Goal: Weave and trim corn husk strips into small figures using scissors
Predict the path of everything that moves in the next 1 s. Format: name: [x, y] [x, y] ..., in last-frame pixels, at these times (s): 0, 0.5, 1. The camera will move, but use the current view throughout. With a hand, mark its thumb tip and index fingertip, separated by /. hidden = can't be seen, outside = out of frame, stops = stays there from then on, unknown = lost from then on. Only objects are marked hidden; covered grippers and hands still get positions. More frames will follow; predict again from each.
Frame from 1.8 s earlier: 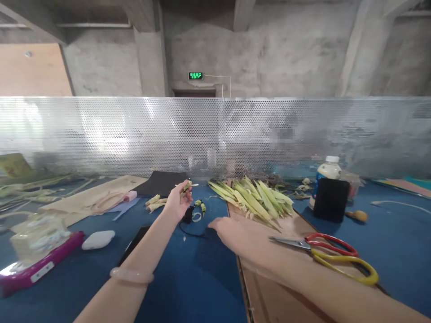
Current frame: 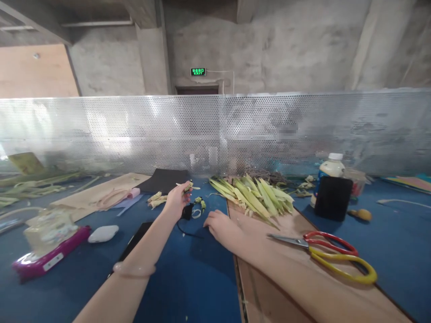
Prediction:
small woven corn husk figure: [188, 188] [191, 188] [200, 187]
left hand: [191, 183]/[190, 185] [194, 183]/[193, 186] [202, 183]/[204, 183]
right hand: [206, 227]/[205, 229] outside [171, 302]/[154, 318]

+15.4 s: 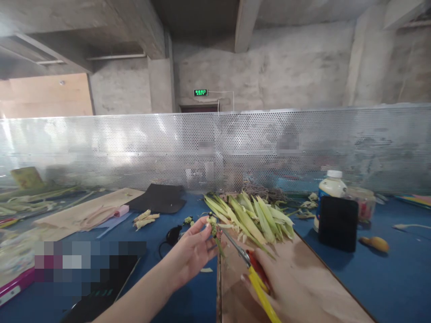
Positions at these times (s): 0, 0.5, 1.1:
right hand: [247, 275]/[255, 276] [243, 267]/[243, 261] [243, 267]/[241, 258]

